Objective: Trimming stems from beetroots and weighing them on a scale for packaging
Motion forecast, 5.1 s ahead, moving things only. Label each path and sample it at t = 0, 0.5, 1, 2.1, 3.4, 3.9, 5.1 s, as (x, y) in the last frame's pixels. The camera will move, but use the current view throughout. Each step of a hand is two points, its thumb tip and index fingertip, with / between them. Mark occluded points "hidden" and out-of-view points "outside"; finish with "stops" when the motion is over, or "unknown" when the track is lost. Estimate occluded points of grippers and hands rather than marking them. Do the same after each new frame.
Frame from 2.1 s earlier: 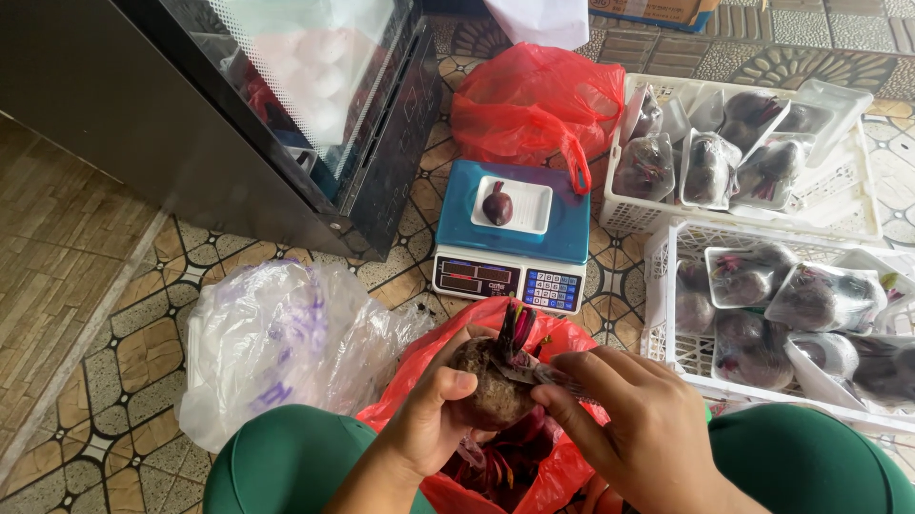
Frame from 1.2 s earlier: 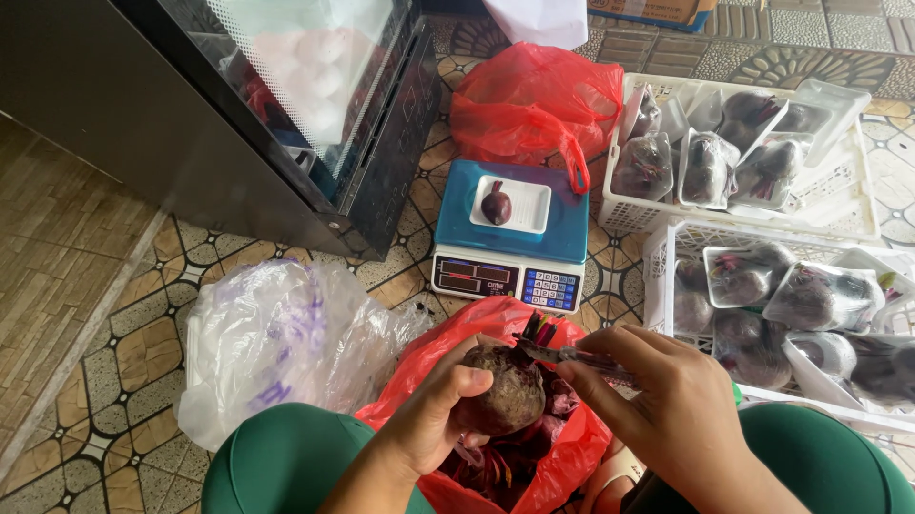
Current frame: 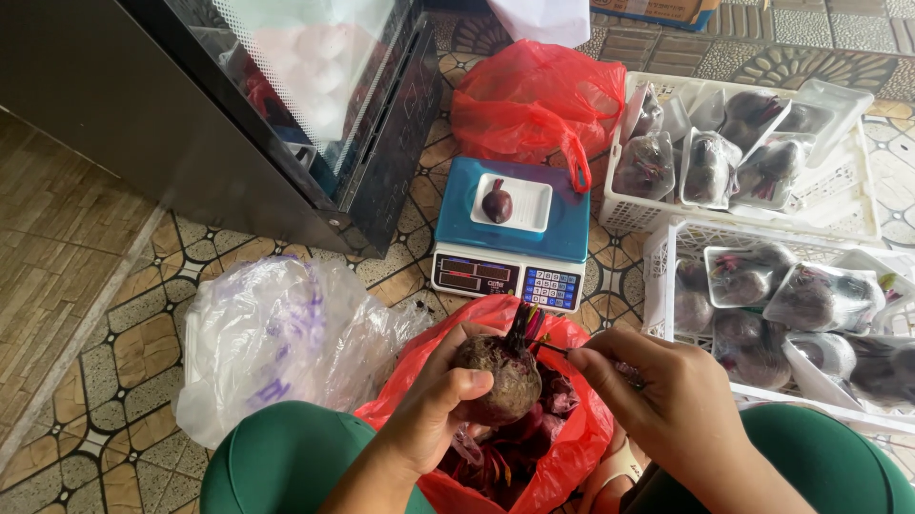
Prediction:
large rough-skinned beetroot: (497, 378) (489, 358) (488, 359) (480, 357) (479, 358) (483, 366) (483, 354)
green and clear utility knife: (608, 366) (580, 335) (573, 345) (588, 367) (573, 365) (568, 366) (573, 353)
left hand: (485, 377)/(501, 343) (521, 388)/(478, 320) (519, 388)/(474, 321) (514, 393)/(468, 327) (505, 397)/(473, 323) (506, 409)/(479, 328) (520, 392)/(472, 326)
right hand: (581, 360)/(592, 371) (596, 335)/(604, 371) (582, 349)/(610, 382) (577, 379)/(582, 365) (557, 374)/(563, 365) (564, 374)/(568, 377) (560, 361)/(592, 399)

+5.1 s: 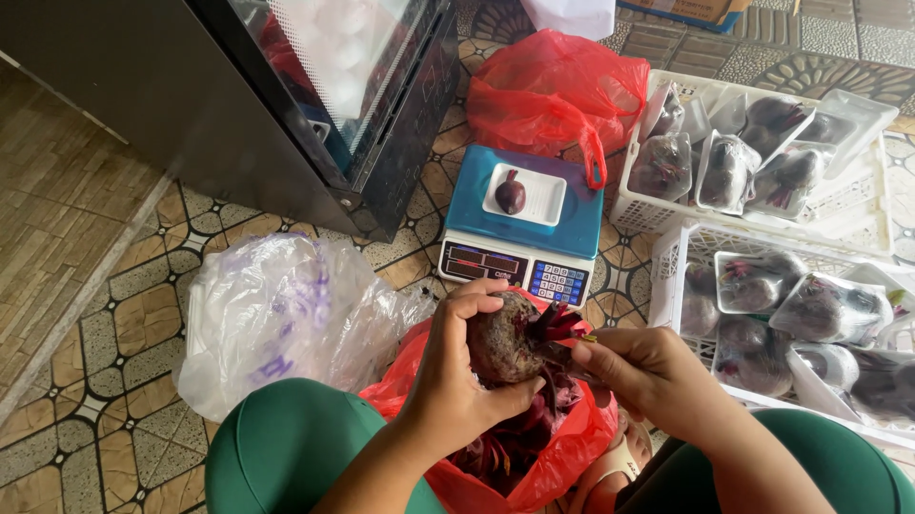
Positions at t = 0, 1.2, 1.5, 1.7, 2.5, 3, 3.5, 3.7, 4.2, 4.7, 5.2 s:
large rough-skinned beetroot: (505, 340) (488, 325) (493, 328) (494, 330) (490, 326) (480, 317) (503, 325) (504, 334) (503, 340) (491, 339) (488, 341)
green and clear utility knife: (589, 346) (584, 319) (586, 312) (584, 317) (593, 356) (595, 352) (605, 349) (603, 349) (595, 351) (582, 354) (581, 350)
left hand: (540, 380)/(496, 311) (511, 342)/(468, 281) (515, 345)/(476, 283) (513, 347)/(477, 285) (520, 346)/(476, 293) (510, 351)/(478, 284) (516, 367)/(485, 276) (526, 380)/(497, 286) (540, 371)/(490, 293) (529, 354)/(474, 296) (528, 356)/(472, 295)
right hand: (576, 353)/(606, 392) (603, 327)/(591, 337) (602, 320)/(595, 333) (597, 325)/(592, 340) (570, 375)/(576, 347) (575, 371)/(580, 345) (587, 372)/(588, 337) (582, 371)/(588, 342) (578, 374)/(584, 342) (563, 365)/(565, 345) (556, 359)/(564, 342)

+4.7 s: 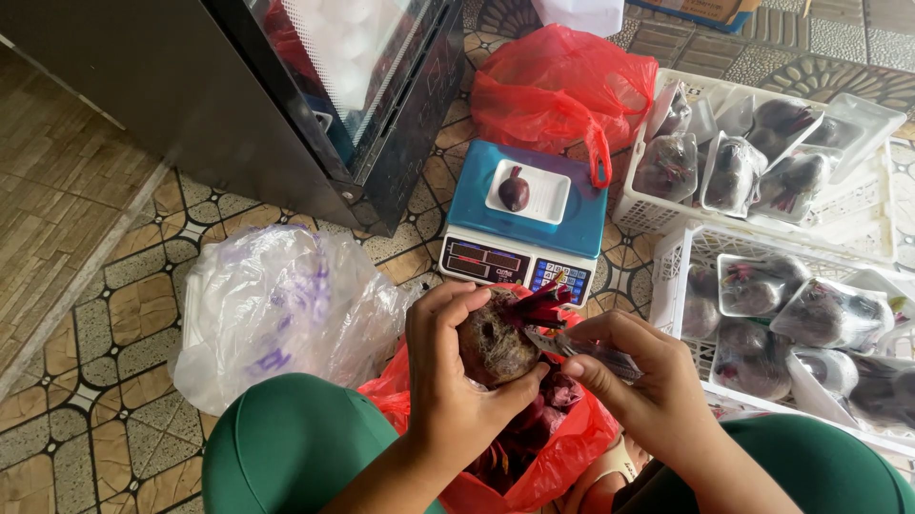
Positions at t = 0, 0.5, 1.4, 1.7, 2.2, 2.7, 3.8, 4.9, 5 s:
large rough-skinned beetroot: (499, 340) (496, 341) (514, 386) (512, 389) (508, 382) (510, 365) (513, 363) (482, 329) (485, 331)
green and clear utility knife: (589, 356) (588, 352) (602, 378) (601, 380) (594, 378) (597, 366) (595, 355) (606, 368) (607, 369)
left hand: (536, 356)/(483, 296) (535, 358)/(481, 294) (489, 408)/(532, 333) (487, 418)/(533, 338) (505, 421)/(534, 339) (529, 408)/(524, 322) (532, 404)/(521, 324) (496, 349)/(476, 288) (502, 350)/(480, 288)
right hand: (570, 366)/(571, 346) (562, 360)/(570, 343) (588, 400)/(582, 362) (580, 405)/(582, 370) (566, 397)/(579, 367) (566, 382)/(581, 361) (565, 373)/(577, 352) (576, 382)/(591, 367) (574, 382)/(587, 367)

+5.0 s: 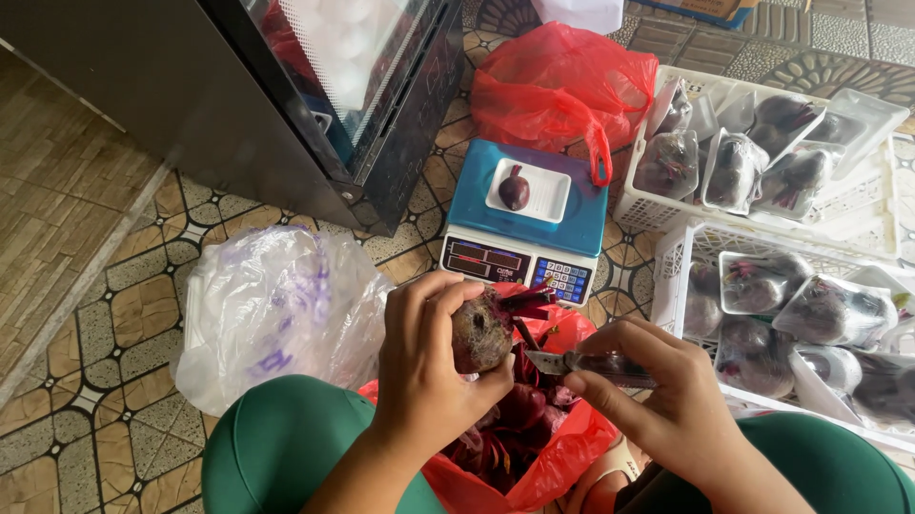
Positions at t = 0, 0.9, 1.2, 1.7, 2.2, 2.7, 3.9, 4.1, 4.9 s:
large rough-skinned beetroot: (480, 331) (486, 336) (481, 340) (480, 352) (525, 329) (617, 252) (773, 149) (798, 153) outside
green and clear utility knife: (603, 368) (609, 346) (612, 361) (622, 350) (585, 351) (660, 281) (799, 217) (828, 215) outside
left hand: (498, 350)/(475, 289) (513, 363)/(480, 293) (505, 379)/(477, 291) (444, 365)/(487, 293) (508, 336)/(500, 309) (393, 288)/(406, 258) (518, 393)/(512, 389) (529, 440)/(514, 388) (600, 307)/(561, 262)
right hand: (571, 382)/(584, 366) (574, 353)/(594, 345) (574, 373)/(593, 357) (593, 354)/(609, 349) (531, 365)/(552, 305) (644, 258)/(635, 267) (821, 143)/(751, 154) (852, 147)/(793, 171) outside/(856, 210)

